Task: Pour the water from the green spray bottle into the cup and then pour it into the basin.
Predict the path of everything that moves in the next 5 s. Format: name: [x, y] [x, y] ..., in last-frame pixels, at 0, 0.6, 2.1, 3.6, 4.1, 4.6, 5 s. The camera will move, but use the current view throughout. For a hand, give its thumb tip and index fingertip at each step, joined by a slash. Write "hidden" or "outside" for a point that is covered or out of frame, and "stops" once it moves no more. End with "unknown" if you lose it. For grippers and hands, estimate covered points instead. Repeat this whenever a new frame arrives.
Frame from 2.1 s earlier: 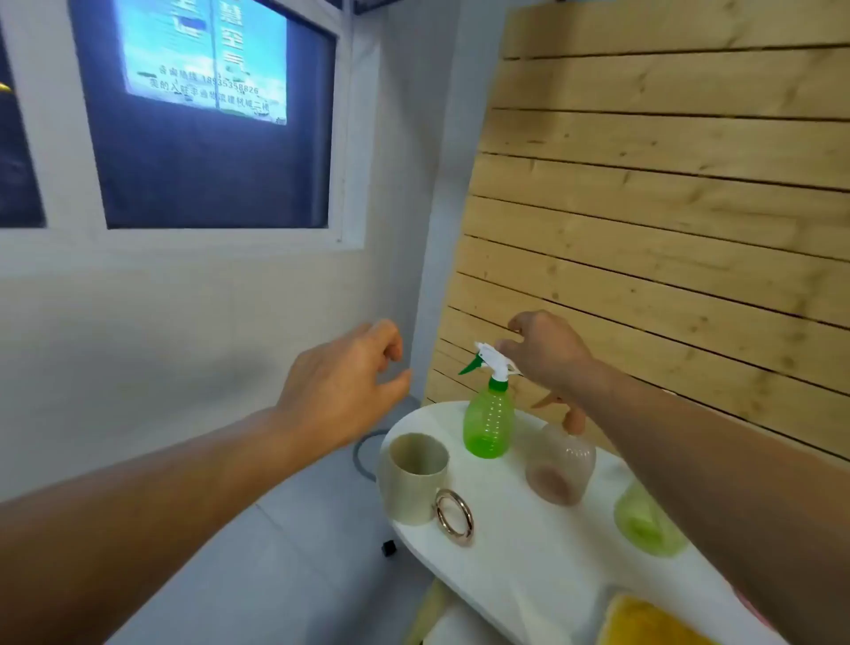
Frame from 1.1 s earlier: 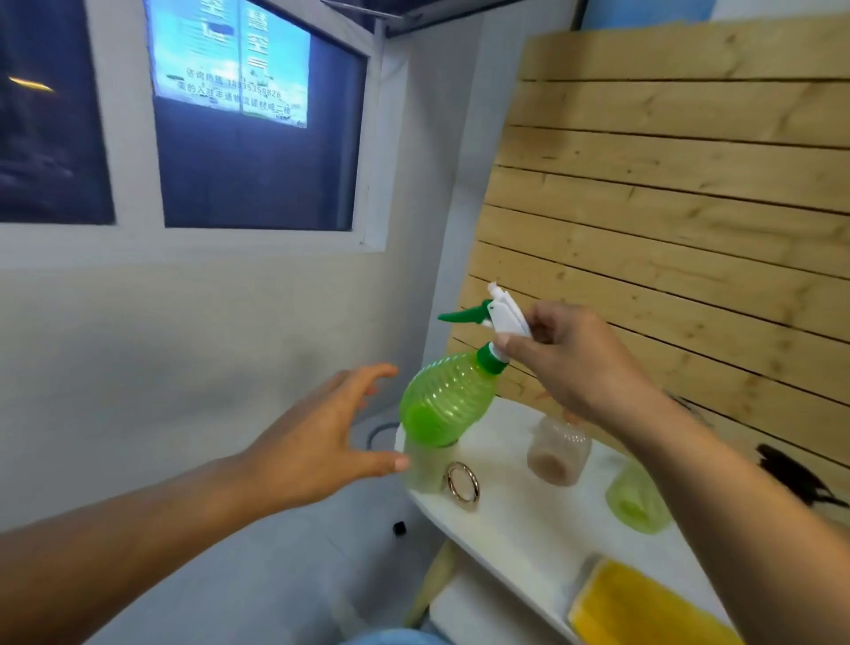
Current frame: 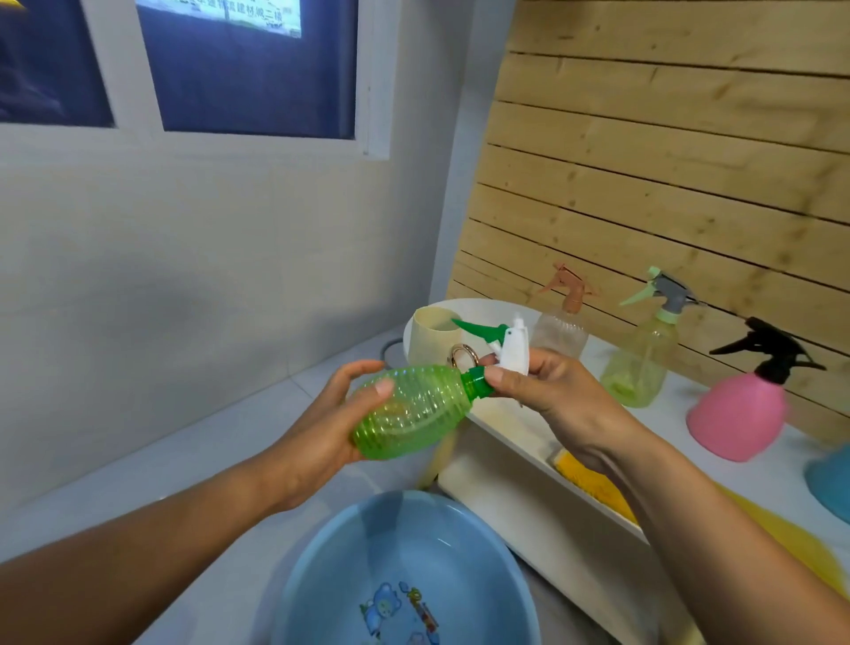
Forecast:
green ribbed spray bottle: [413, 411] [430, 428] [392, 438] [355, 464] [367, 486] [354, 493] [353, 495]
white and green spray head: [509, 348] [528, 365] [595, 429] [606, 432] stops
cream mug with metal ring handle: [436, 336] [436, 336] [436, 336] [398, 421] [434, 576] [439, 589] [422, 580]
left hand: [393, 384]/[390, 366] [405, 393]/[432, 412] [398, 493]/[395, 427] [357, 518]/[355, 424] [366, 540]/[372, 450] [353, 543]/[363, 457] [343, 543]/[362, 459]
right hand: [488, 375]/[478, 364] [502, 393]/[498, 372] [596, 413]/[628, 442] [432, 413]/[441, 444] [465, 588]/[466, 578] [452, 604]/[449, 591] [450, 572]/[455, 595]

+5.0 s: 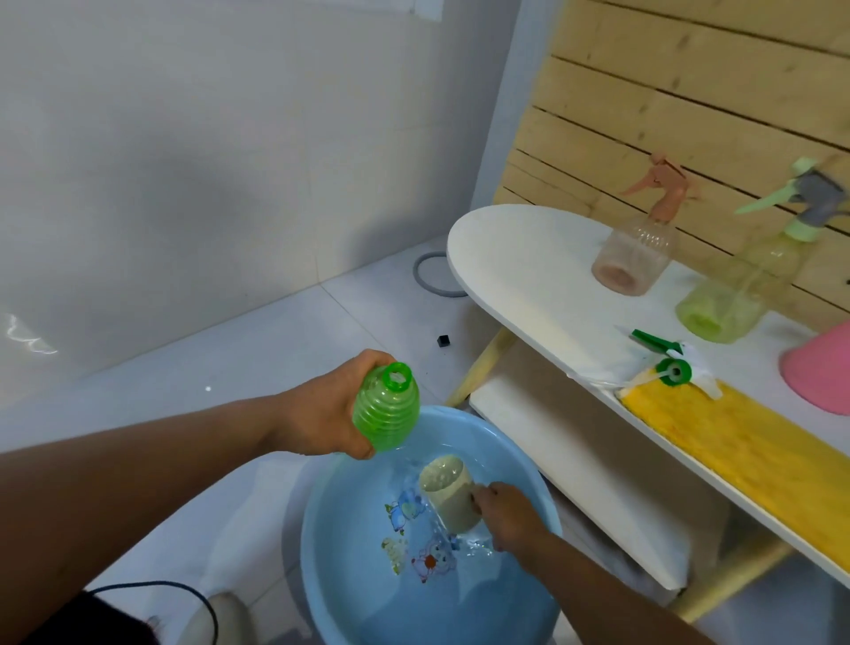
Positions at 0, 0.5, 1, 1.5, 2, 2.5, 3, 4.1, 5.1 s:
green ribbed spray bottle: [386, 407] [370, 395] [430, 429] [431, 421] [436, 418] [436, 417] [435, 414] [437, 421] [444, 419]
cream mug with metal ring handle: [450, 493] [467, 409] [485, 360] [503, 353] [499, 356] [500, 349] [503, 346] [515, 337] [501, 320]
left hand: [374, 453]/[397, 370] [361, 450]/[375, 366] [427, 491]/[435, 390] [433, 483]/[436, 385] [440, 481]/[443, 384] [440, 482]/[440, 382] [437, 477]/[438, 380] [437, 481]/[441, 384] [449, 480]/[446, 382]
right hand: [480, 488]/[484, 511] [512, 386]/[542, 423] [539, 328]/[574, 374] [548, 322]/[593, 364] [548, 326]/[592, 366] [549, 328]/[589, 360] [552, 322]/[589, 355] [551, 324]/[594, 351] [526, 330]/[565, 352]

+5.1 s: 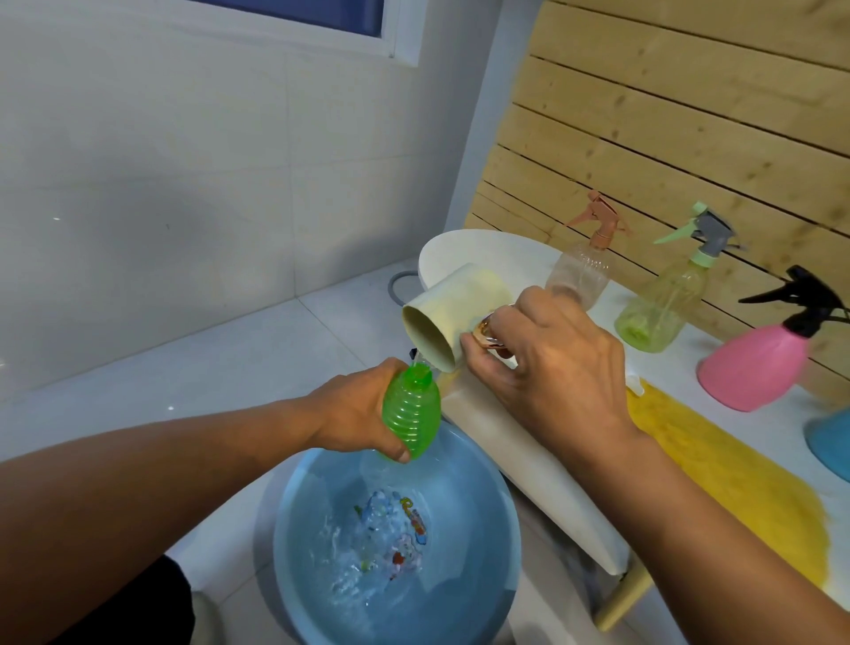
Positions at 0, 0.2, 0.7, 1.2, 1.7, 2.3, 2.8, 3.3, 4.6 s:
green ribbed spray bottle: [412, 411] [412, 406] [390, 407] [381, 391] [377, 396] [355, 396] [402, 417] stops
cream mug with metal ring handle: [454, 315] [462, 316] [447, 395] [429, 492] [416, 513] [431, 421] [455, 351] stops
left hand: [414, 462]/[415, 379] [410, 455]/[413, 377] [381, 449]/[391, 382] [381, 433]/[380, 363] [378, 438]/[379, 372] [351, 443]/[356, 370] [396, 467]/[406, 390] [406, 465]/[410, 387] [405, 464]/[412, 385]
right hand: [476, 326]/[507, 344] [481, 325]/[513, 345] [479, 375]/[491, 403] [451, 486]/[455, 492] [428, 506]/[434, 513] [465, 412]/[476, 444] [497, 338]/[527, 372] [500, 337]/[528, 367] [499, 335]/[525, 361]

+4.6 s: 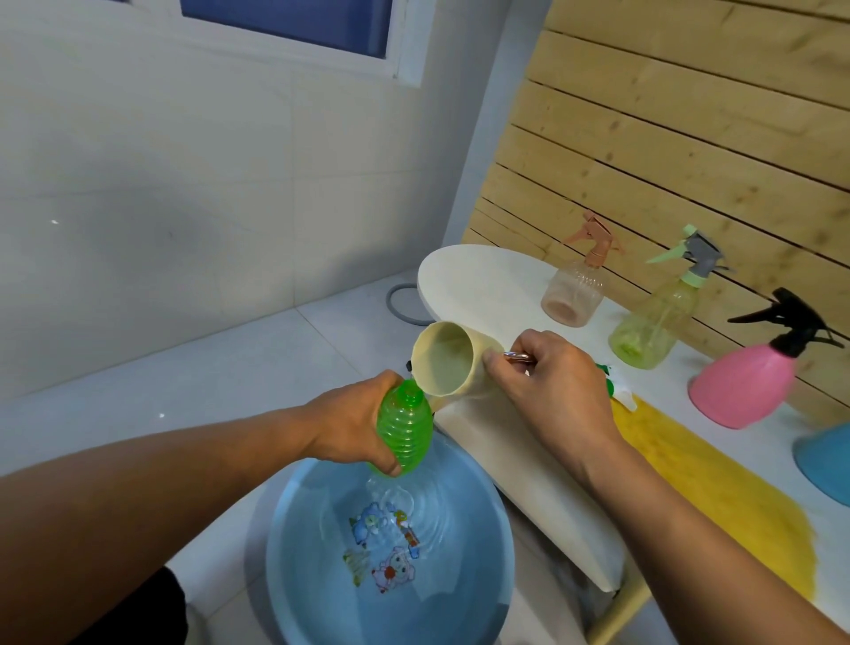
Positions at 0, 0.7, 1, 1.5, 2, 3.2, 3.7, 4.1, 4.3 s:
green ribbed spray bottle: [405, 426] [404, 425] [404, 427] [406, 426] [406, 426] [394, 432] [384, 414] [373, 416] [370, 417]
cream mug with metal ring handle: [454, 360] [454, 358] [455, 358] [455, 355] [454, 349] [450, 384] [426, 508] [427, 525] [414, 518]
left hand: [401, 475]/[409, 397] [400, 472]/[408, 395] [400, 473]/[410, 394] [402, 472]/[412, 394] [401, 471]/[411, 395] [384, 475]/[401, 404] [380, 457]/[391, 391] [375, 455]/[381, 392] [370, 458]/[379, 393]
right hand: [496, 349]/[521, 375] [497, 352]/[523, 378] [495, 352]/[524, 378] [491, 351]/[519, 376] [485, 351]/[514, 373] [482, 370]/[502, 399] [447, 518]/[452, 509] [439, 531]/[436, 530] [440, 510]/[440, 522]

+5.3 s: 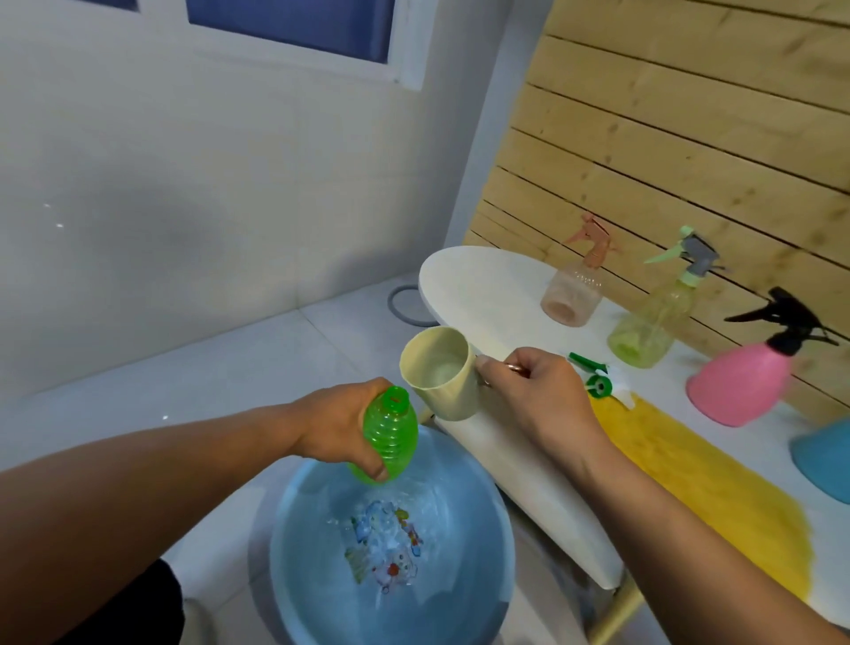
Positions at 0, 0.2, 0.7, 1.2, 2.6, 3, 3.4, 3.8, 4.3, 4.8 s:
green ribbed spray bottle: [389, 434] [396, 431] [398, 428] [397, 428] [399, 429] [402, 431] [406, 432] [407, 430] [388, 427] [373, 416]
cream mug with metal ring handle: [442, 372] [442, 367] [443, 363] [446, 361] [451, 355] [454, 351] [454, 345] [446, 339] [434, 372] [424, 513]
left hand: [384, 478]/[398, 408] [394, 476]/[406, 404] [398, 471]/[408, 400] [397, 472]/[408, 399] [398, 470]/[411, 401] [402, 472]/[412, 403] [406, 473]/[416, 405] [407, 470]/[419, 403] [384, 471]/[397, 404] [374, 457]/[383, 392]
right hand: [482, 353]/[501, 387] [484, 350]/[506, 384] [483, 352]/[510, 381] [481, 352]/[507, 377] [478, 351]/[505, 370] [481, 352]/[507, 370] [475, 357]/[503, 370] [471, 355]/[497, 371] [464, 363]/[484, 387] [447, 521]/[450, 516]

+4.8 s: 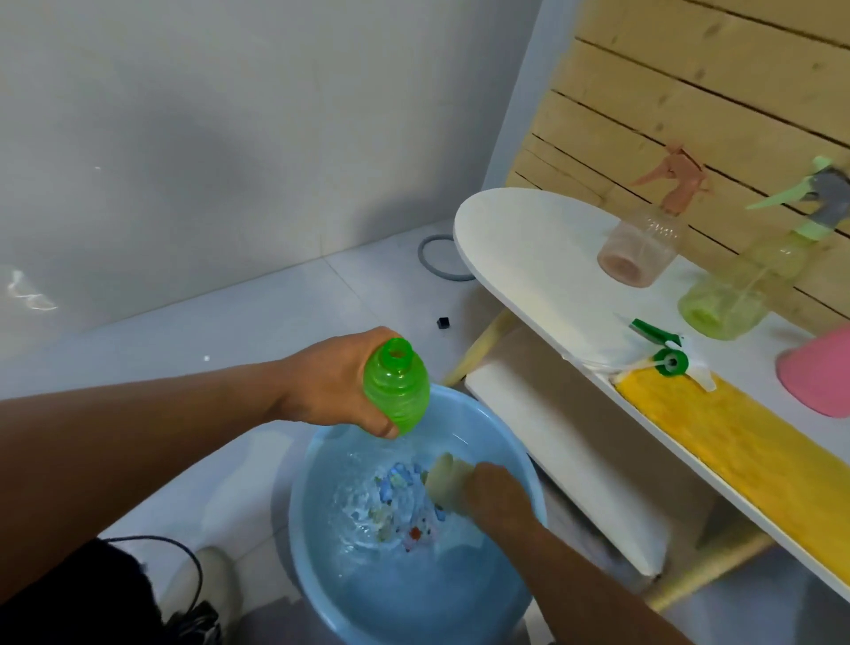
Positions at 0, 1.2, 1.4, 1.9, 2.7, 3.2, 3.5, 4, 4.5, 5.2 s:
green ribbed spray bottle: [397, 386] [378, 401] [386, 407] [395, 406] [404, 404] [405, 402] [408, 401] [413, 401] [403, 396] [403, 390]
cream mug with metal ring handle: [450, 483] [458, 366] [464, 347] [457, 341] [466, 334] [472, 329] [477, 324] [488, 331] [510, 358] [523, 265]
left hand: [396, 434]/[409, 358] [372, 449]/[390, 376] [376, 453]/[395, 384] [389, 452]/[411, 376] [398, 452]/[418, 375] [399, 449]/[419, 372] [402, 450]/[422, 372] [407, 448]/[426, 373] [399, 445]/[416, 372] [396, 437]/[414, 367]
right hand: [476, 494]/[478, 488] [502, 349]/[525, 384] [511, 329]/[534, 369] [509, 331]/[540, 371] [509, 330]/[540, 359] [513, 325]/[540, 351] [523, 320]/[556, 355] [540, 322]/[570, 357] [533, 361]/[558, 374] [584, 255]/[592, 289]

